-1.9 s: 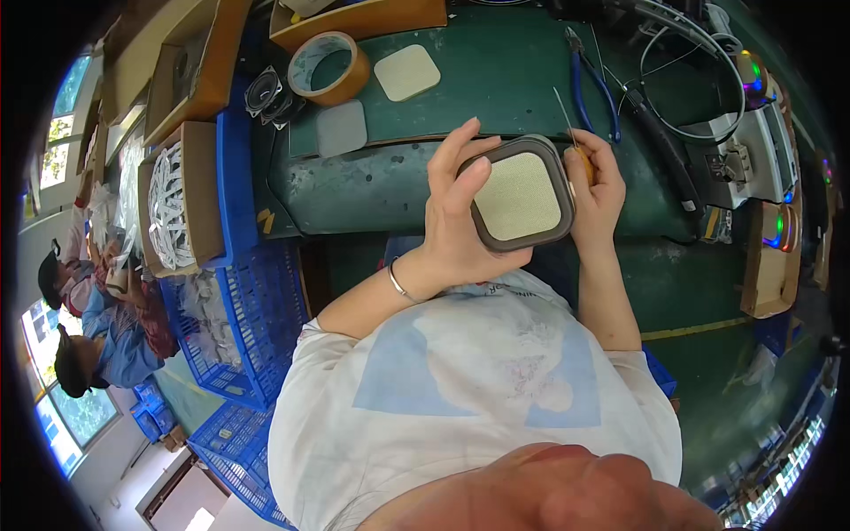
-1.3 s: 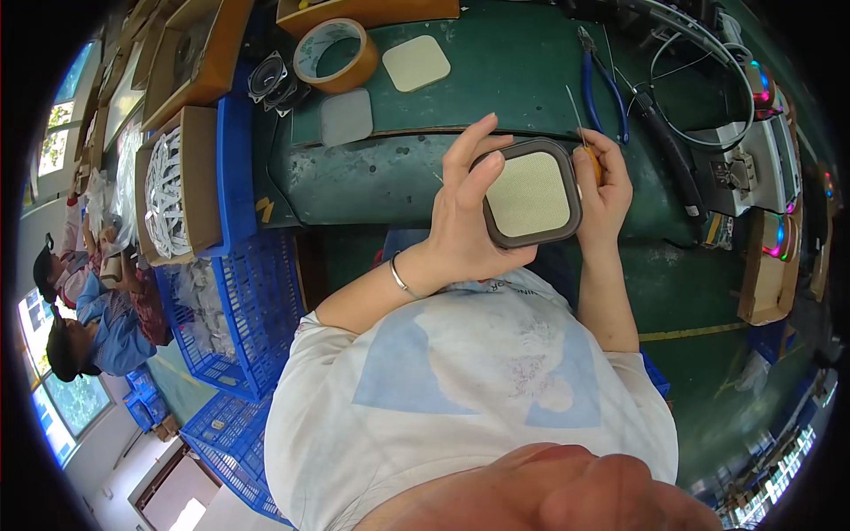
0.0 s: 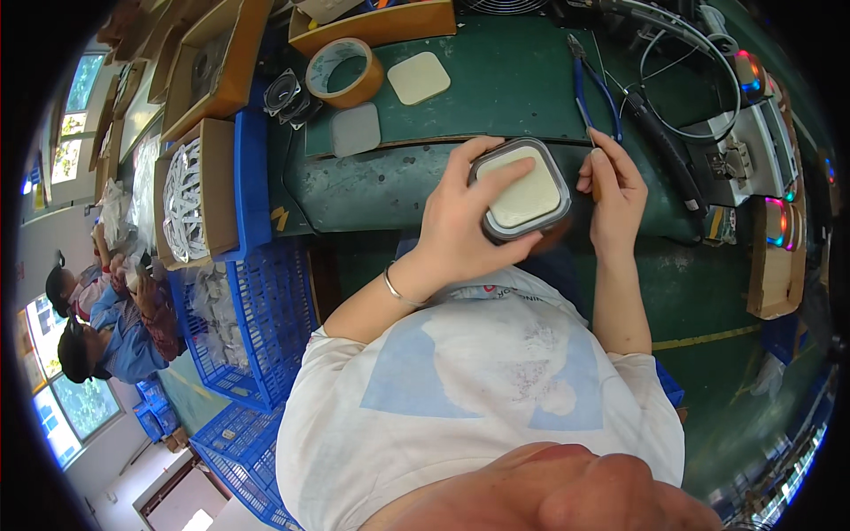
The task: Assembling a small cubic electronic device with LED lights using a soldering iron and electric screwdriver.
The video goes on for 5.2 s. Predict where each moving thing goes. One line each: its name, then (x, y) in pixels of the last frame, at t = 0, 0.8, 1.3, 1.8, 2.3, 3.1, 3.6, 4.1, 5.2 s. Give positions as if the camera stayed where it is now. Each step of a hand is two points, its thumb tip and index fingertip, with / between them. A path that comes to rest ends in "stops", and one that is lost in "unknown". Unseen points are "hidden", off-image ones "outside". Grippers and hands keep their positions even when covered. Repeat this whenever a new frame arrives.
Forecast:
cream cube speaker with brown strap: (522, 192) (516, 178) (515, 183) (529, 200) (533, 201) (540, 192) (526, 191) (532, 182) (542, 186)
beige square grille cover: (522, 189) (518, 172) (520, 173) (537, 186) (543, 183) (433, 67) stops
translucent gray square frame: (522, 190) (515, 176) (517, 179) (532, 194) (536, 195) (541, 190) (526, 190) (532, 179) (543, 180)
orange-handled awl: (596, 154) (577, 232) (571, 229) (579, 148) (571, 141) (575, 117) stops
black electric screwdriver: (665, 149) (665, 149) (665, 149) (665, 149) (665, 149) (665, 149) (721, 216) (605, 136) (631, 76)
left hand: (527, 235)/(531, 165) (532, 210)/(496, 131) (527, 212)/(501, 129) (525, 220)/(550, 153) (522, 213)/(553, 183) (549, 231)/(560, 167) (550, 226)/(539, 145) (555, 213)/(533, 131) (561, 195)/(549, 149)
right hand: (592, 158)/(590, 133) (584, 235)/(576, 218) (574, 232)/(563, 220) (584, 148)/(582, 144) (566, 136)/(561, 127) (715, 212)/(686, 191) (801, 287)/(798, 240) (694, 133)/(566, 129) (770, 145)/(592, 38)

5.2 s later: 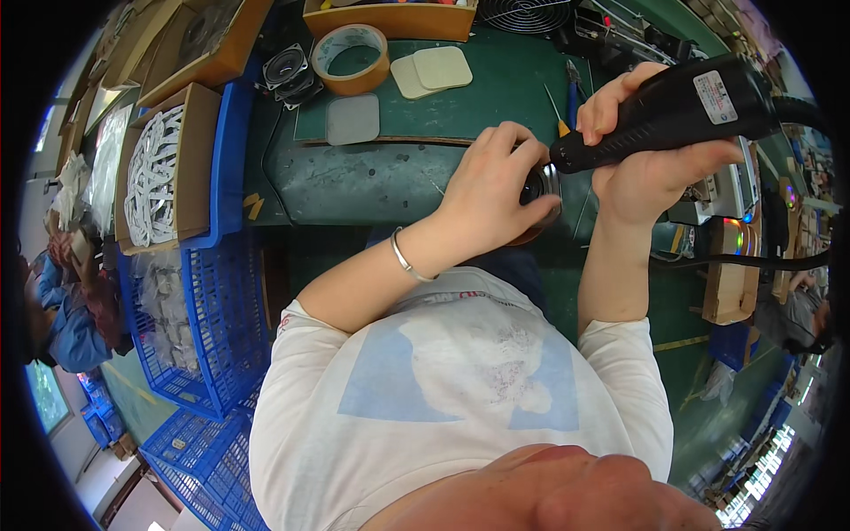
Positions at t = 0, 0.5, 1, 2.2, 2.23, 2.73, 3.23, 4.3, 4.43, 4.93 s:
cream cube speaker with brown strap: (537, 194) (524, 194) (514, 198) (491, 202) (489, 197) (494, 196) (531, 198) (518, 195) stops
translucent gray square frame: (538, 189) (525, 190) (516, 190) hidden hidden hidden (532, 192) (519, 192) (518, 189) (471, 114)
black electric screwdriver: (664, 114) (713, 176) (575, 89) (627, 199) (624, 193) (684, 208) (692, 218) (635, 174) stops
left hand: (550, 204)/(545, 161) (519, 131)/(511, 130) (501, 194)/(475, 188) (485, 152)/(475, 157) (479, 147)/(472, 153) (491, 213)/(479, 205) (511, 176)/(506, 178) (510, 235)/(505, 143) (511, 225)/(509, 142) (478, 151)/(462, 91)
right hand: (753, 176)/(617, 72) (779, 292)/(702, 82) (665, 171)/(515, 67) (673, 296)/(533, 136) (671, 292)/(537, 138) (700, 292)/(575, 144) (681, 199)/(698, 197) (738, 178)/(739, 174) (736, 176)/(739, 170) (641, 47)/(631, 52)

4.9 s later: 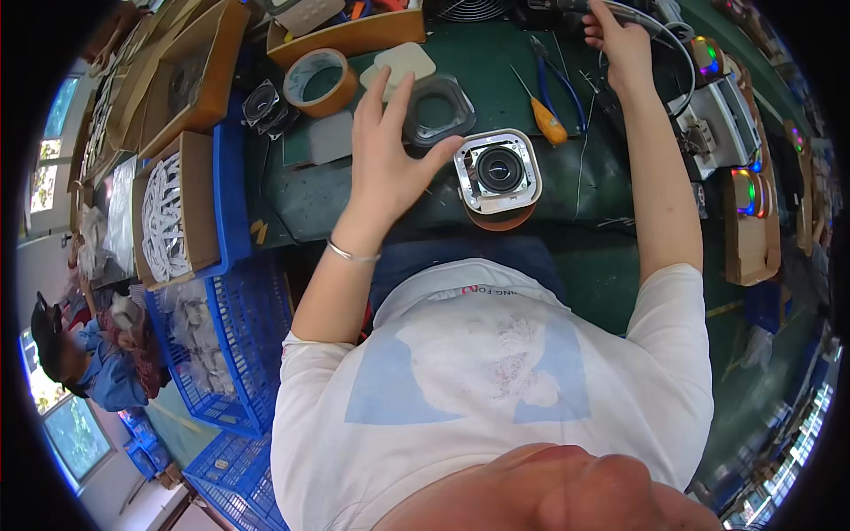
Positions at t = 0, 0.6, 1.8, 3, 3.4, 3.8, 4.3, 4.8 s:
soldering iron with feed tube: (622, 13) (635, 43) (623, 211) (627, 211) (631, 211) (633, 209) (635, 204) (650, 198)
left hand: (451, 145)/(420, 91) (483, 209)/(488, 195) stops
right hand: (599, 3)/(591, 12) (625, 35)/(618, 29) (617, 218)/(615, 193) (622, 215)/(619, 192) (626, 215)/(625, 192) (626, 213)/(623, 189) (628, 208)/(624, 187) (652, 205)/(645, 181)

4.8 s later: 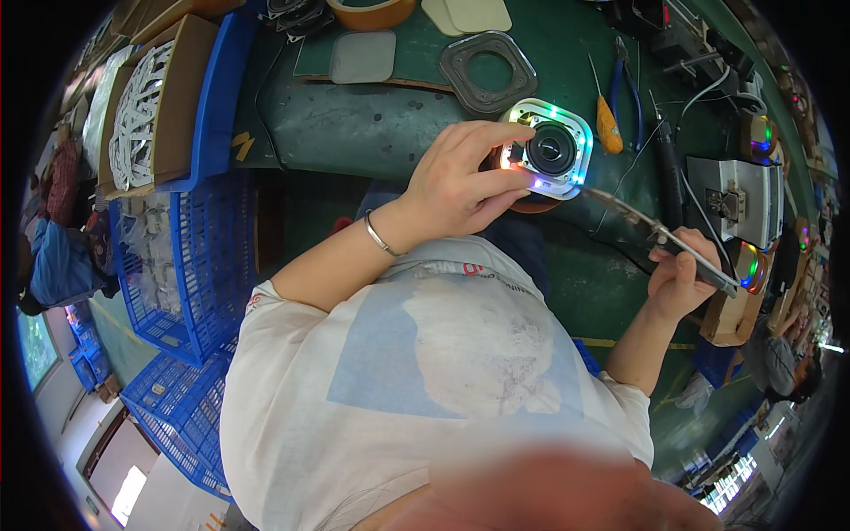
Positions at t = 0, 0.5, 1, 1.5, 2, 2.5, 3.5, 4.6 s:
cream cube speaker with brown strap: (543, 151) (542, 151) (541, 153) (541, 153) (541, 153) (552, 153) (558, 176) (560, 186)
translucent gray square frame: (489, 72) (489, 72) (488, 73) (470, 89) (449, 102) (566, 152) (579, 178) (570, 184)
black electric screwdriver: (669, 175) (668, 180) (667, 183) (667, 186) (696, 218) (718, 268) (790, 231) (745, 180)
soldering iron with feed tube: (675, 244) (696, 56) stops
right hand: (680, 256)/(680, 229) (718, 92)/(699, 73) (691, 156)/(666, 130) (680, 246)/(657, 218) (721, 282)/(716, 251) (769, 337)/(757, 262) (817, 264)/(795, 207) (804, 295)/(726, 132)

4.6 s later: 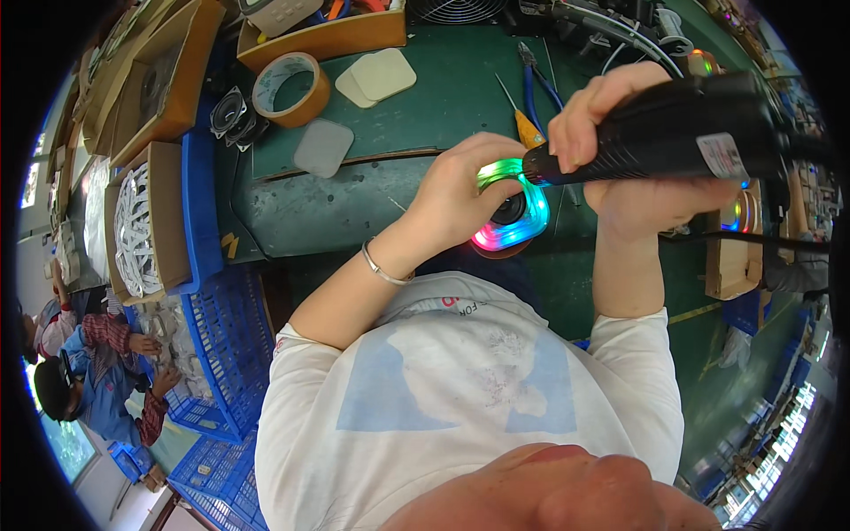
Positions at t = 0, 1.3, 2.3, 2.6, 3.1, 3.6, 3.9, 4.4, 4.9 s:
cream cube speaker with brown strap: (509, 207) (511, 190) (511, 192) (513, 194) (505, 206) (497, 218) (501, 214) (513, 221) (525, 220)
translucent gray square frame: (509, 204) (513, 187) (512, 188) (513, 190) (506, 203) (498, 216) (502, 211) (514, 220) (525, 219)
black electric screwdriver: (657, 135) (717, 179) (686, 209) (680, 218) (682, 215) (758, 183) (753, 154) (758, 160) (715, 173)
left hand: (513, 182)/(520, 159) (504, 235)/(506, 208) (510, 242)/(509, 212) (510, 242)/(510, 213) unknown
right hand: (768, 223)/(611, 99) (785, 224)/(717, 140) (752, 298)/(637, 159) (734, 293)/(630, 178) (719, 283)/(628, 205) (811, 240)/(747, 137) (806, 201)/(753, 130) (800, 206)/(753, 133) (792, 247)/(708, 121)

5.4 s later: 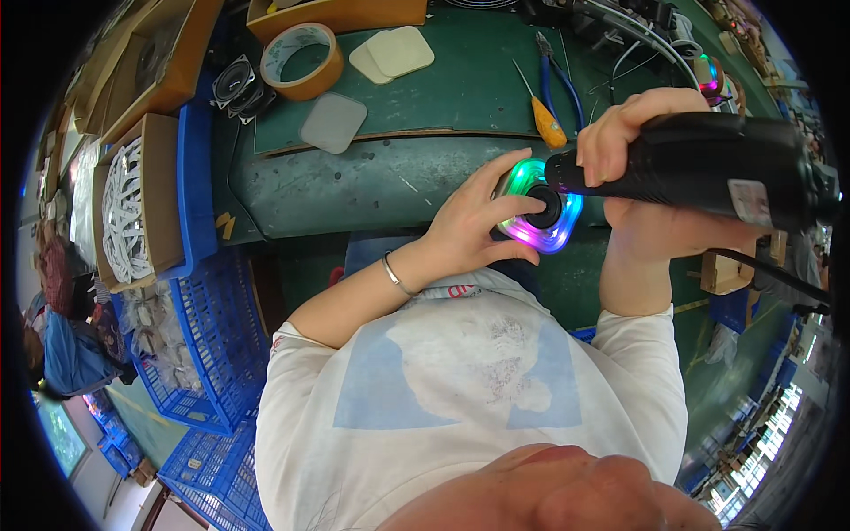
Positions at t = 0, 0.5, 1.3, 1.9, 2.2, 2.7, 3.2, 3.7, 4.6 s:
cream cube speaker with brown strap: (539, 206) (542, 207) (490, 174) (490, 174) (488, 175) (495, 170) (528, 181) (489, 159) (559, 208)
beige square grille cover: (401, 50) (401, 50) (401, 50) (488, 146) (492, 165) (502, 167) (526, 179) (493, 155) (552, 227)
translucent gray square frame: (541, 204) (542, 206) (489, 170) (489, 170) (486, 168) (494, 164) (528, 177) (489, 156) (551, 224)
black electric screwdriver: (691, 167) (672, 130) (665, 184) (624, 158) stops
left hand: (534, 262)/(543, 210) (534, 261)/(542, 208) (442, 104)/(433, 74) (477, 175)/(486, 133) (481, 203)/(498, 164) (490, 199)/(522, 161) (516, 241)/(549, 130) (515, 195)/(533, 127) (570, 224)/(543, 145)
right hand: (779, 278)/(646, 109) (772, 229)/(613, 103) (680, 186)/(669, 173) (609, 141)/(592, 140) (600, 144)/(584, 142) (598, 142)/(583, 141) (596, 141)/(581, 140) (601, 160)/(587, 155) (592, 231)/(568, 176)

